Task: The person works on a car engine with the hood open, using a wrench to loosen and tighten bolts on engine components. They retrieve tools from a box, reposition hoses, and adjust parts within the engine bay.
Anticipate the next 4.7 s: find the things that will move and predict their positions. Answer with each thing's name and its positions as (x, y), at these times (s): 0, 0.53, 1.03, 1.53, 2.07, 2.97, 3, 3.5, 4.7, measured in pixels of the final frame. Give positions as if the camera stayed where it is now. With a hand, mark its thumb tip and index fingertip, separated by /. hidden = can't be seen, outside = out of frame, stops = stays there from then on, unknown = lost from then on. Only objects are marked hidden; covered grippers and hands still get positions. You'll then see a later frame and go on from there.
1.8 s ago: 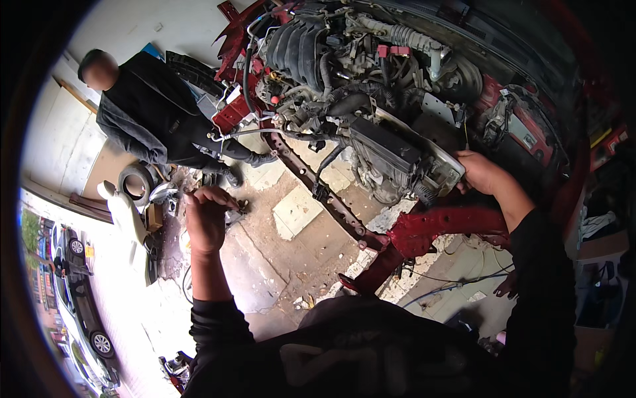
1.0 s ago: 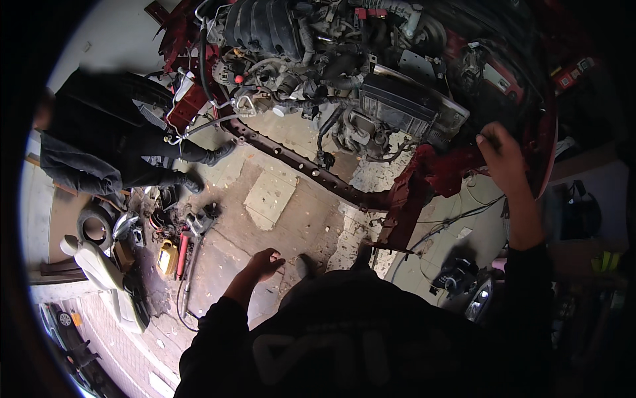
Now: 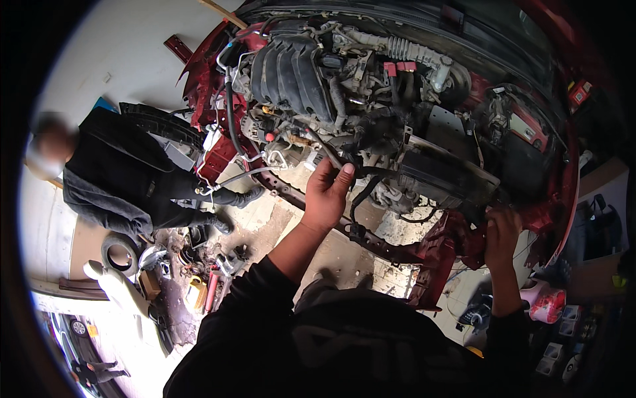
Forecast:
black wiring harness with plug connector: (341, 167) (327, 169) (329, 167) (324, 200) (328, 192) (340, 184) stops
thick black corrugated cable loom: (373, 119) (373, 119) (373, 119) (371, 132) (429, 120) (440, 109) (440, 109) (420, 120) (412, 152)
left hand: (349, 163)/(351, 161) (329, 184)/(337, 173) (329, 179)/(339, 173) (326, 199)/(328, 200) (324, 200)/(323, 210) (399, 123)/(412, 113) (399, 123)/(412, 113) (394, 127)/(409, 122) (394, 170)/(402, 143)
right hand: (491, 223)/(490, 217) (386, 258)/(396, 236) (355, 252)/(368, 237) (350, 154)/(370, 148) (448, 124)/(443, 124) (461, 103)/(447, 103) (460, 102)/(446, 100) (429, 109)/(432, 112) (424, 151)/(425, 147)

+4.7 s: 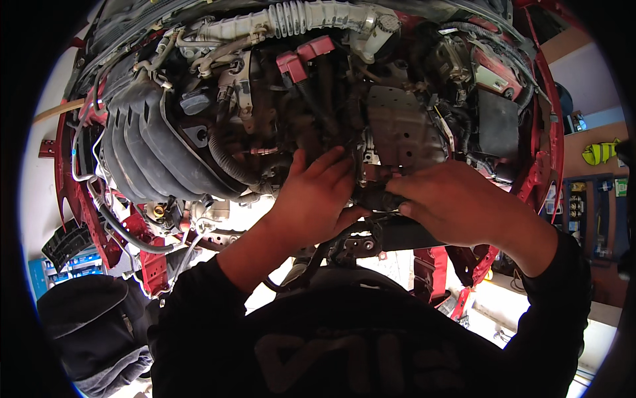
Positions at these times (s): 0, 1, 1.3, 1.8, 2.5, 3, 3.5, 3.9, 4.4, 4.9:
thick black corrugated cable loom: (378, 198) (379, 194) (361, 202) (384, 85) (414, 136) (425, 143) (431, 143) (422, 148) (404, 159) (404, 159)
left hand: (356, 215)/(352, 173) (371, 217)/(364, 139) (340, 208)/(354, 125) (312, 156)/(316, 119) (290, 240)/(287, 209) (156, 382)/(151, 375) (157, 389)/outside (98, 267)/(99, 231) unknown
right hand: (403, 208)/(398, 192) (407, 202)/(403, 185) (394, 218)/(395, 204) (414, 71)/(409, 68) (458, 136)/(451, 125) (459, 161)/(452, 134) (463, 160)/(452, 130) (374, 228)/(360, 207) (210, 322)/(214, 313) (268, 353)/(270, 340)

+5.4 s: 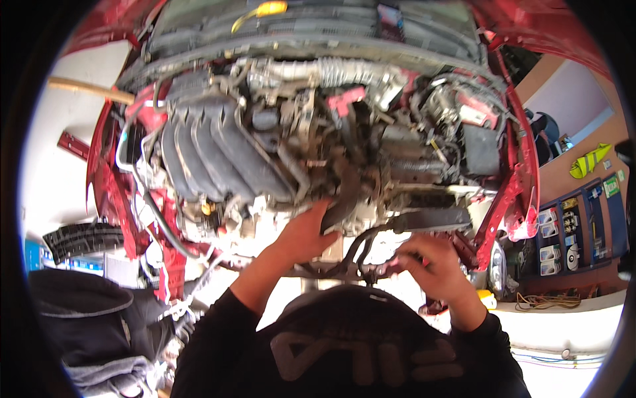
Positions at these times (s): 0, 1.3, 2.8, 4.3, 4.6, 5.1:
left hand: (340, 234)/(329, 198) (265, 34)/(256, 22) (402, 338)/(407, 331) outside outside outside
right hand: (402, 258)/(403, 254) (397, 304)/(398, 293) outside outside outside outside

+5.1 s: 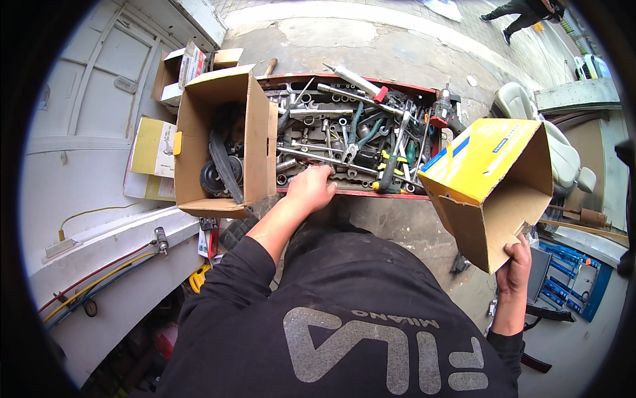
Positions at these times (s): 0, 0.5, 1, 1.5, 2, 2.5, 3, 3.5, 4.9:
orange and yellow cardboard box: (487, 191) (496, 206) (424, 172) (362, 185) (358, 164) (332, 245) (332, 245) hidden hidden
metal ratchet wrench: (425, 134) (425, 134) (425, 134) (425, 134) (407, 128) (438, 96) (183, 360) outside outside
left hand: (333, 184)/(328, 175) (344, 196)/(338, 182) (339, 202)/(327, 174) (277, 232)/(278, 214) (286, 202)/(277, 180) (305, 273)/(296, 261) (353, 325)/(340, 315) (376, 314)/(363, 305) outside
right hand: (510, 247)/(506, 219) (513, 263)/(510, 235) (420, 209)/(417, 178) (413, 170)/(412, 166) (414, 141)/(413, 141) (453, 71)/(447, 72) (150, 356)/(156, 360) outside outside

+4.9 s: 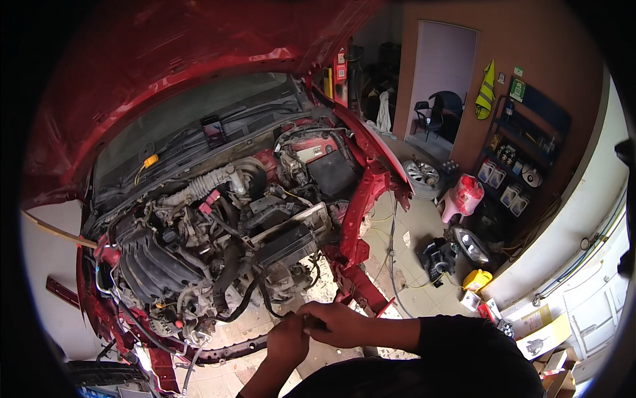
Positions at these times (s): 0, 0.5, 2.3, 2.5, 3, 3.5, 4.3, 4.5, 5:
metal ratchet wrench: (303, 320) hidden hidden hidden hidden hidden (253, 262) (262, 260) (231, 231)
left hand: (303, 328)/(301, 321) (227, 262)/(227, 266) (219, 237)/(224, 248) (221, 234)/(227, 248) (224, 237)/(226, 247) (229, 260)/(234, 259) (259, 265)/(246, 263) (277, 275)/(267, 269) (269, 265)/(257, 254)
right hand: (306, 333)/(301, 316) (325, 209)/(324, 204) (325, 210)/(327, 207) (325, 210)/(327, 207) (326, 208)/(327, 205) (327, 208)/(328, 205) (310, 220)/(302, 208) (275, 271)/(259, 257) (237, 213)/(231, 213)

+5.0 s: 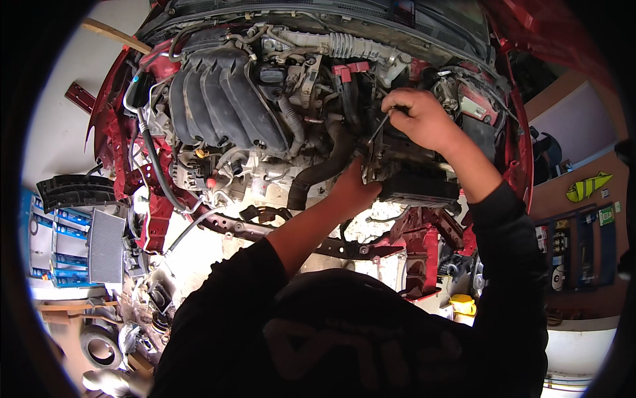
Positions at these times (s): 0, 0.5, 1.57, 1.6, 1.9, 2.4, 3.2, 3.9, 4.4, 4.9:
metal ratchet wrench: (379, 128) (372, 134) (368, 146) (368, 147) (367, 152) (370, 151) (373, 150) (369, 149) hidden hidden
left hand: (375, 185)/(363, 160) (381, 175)/(373, 152) (363, 176)/(364, 154) (362, 176)/(363, 154) (363, 175)/(366, 153) (363, 196)/(369, 169) (370, 190)/(365, 165) (368, 186)/(364, 155) (355, 188)/(358, 167) (372, 198)/(372, 188)
right hand: (394, 112)/(387, 107) (375, 117)/(371, 117) (381, 125)/(376, 123) (380, 124)/(375, 122) (380, 134)/(375, 131) (365, 186)/(365, 178) (382, 127)/(377, 126) (381, 131)/(375, 128) (358, 159)/(356, 156) (367, 184)/(360, 171)

